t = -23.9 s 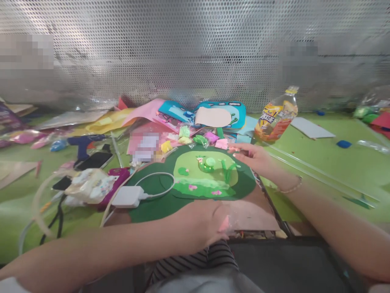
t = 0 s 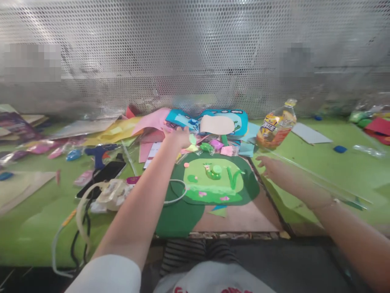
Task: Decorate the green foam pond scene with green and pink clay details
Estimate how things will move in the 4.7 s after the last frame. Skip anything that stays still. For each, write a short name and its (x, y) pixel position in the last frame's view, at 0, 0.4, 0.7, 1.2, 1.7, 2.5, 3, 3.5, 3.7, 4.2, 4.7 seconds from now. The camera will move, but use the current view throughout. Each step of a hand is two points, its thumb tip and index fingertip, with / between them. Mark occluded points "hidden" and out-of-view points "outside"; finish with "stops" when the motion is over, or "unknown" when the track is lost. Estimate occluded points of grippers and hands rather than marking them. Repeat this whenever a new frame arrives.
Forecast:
green foam pond scene: (215, 180) (215, 180) (214, 180) (216, 182) (234, 190) (248, 191) (244, 189) stops
thin pink sculpting tool: hidden hidden hidden hidden (284, 185) (222, 164) (221, 164) (227, 168) (227, 166) (223, 164) (222, 163)
left hand: (191, 142)/(186, 130) (201, 189)/(196, 183) (217, 214)/(209, 203) (219, 222)/(212, 207) (241, 250)/(232, 212) (239, 216)/(224, 191) (237, 212)/(222, 191) (234, 211)/(221, 188) stops

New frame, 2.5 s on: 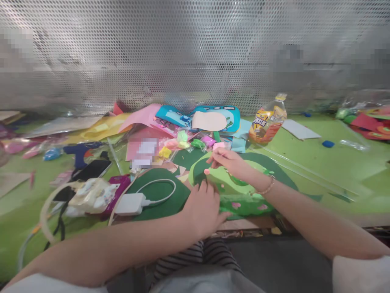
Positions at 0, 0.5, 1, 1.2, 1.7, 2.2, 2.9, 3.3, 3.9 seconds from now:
left hand: (230, 212)/(215, 188) (228, 209)/(213, 188) (225, 208)/(213, 185) stops
right hand: (212, 155)/(212, 162) (215, 156)/(215, 164) (216, 164)/(209, 165) (215, 163)/(211, 164) (214, 158)/(211, 153) (213, 159)/(209, 149) stops

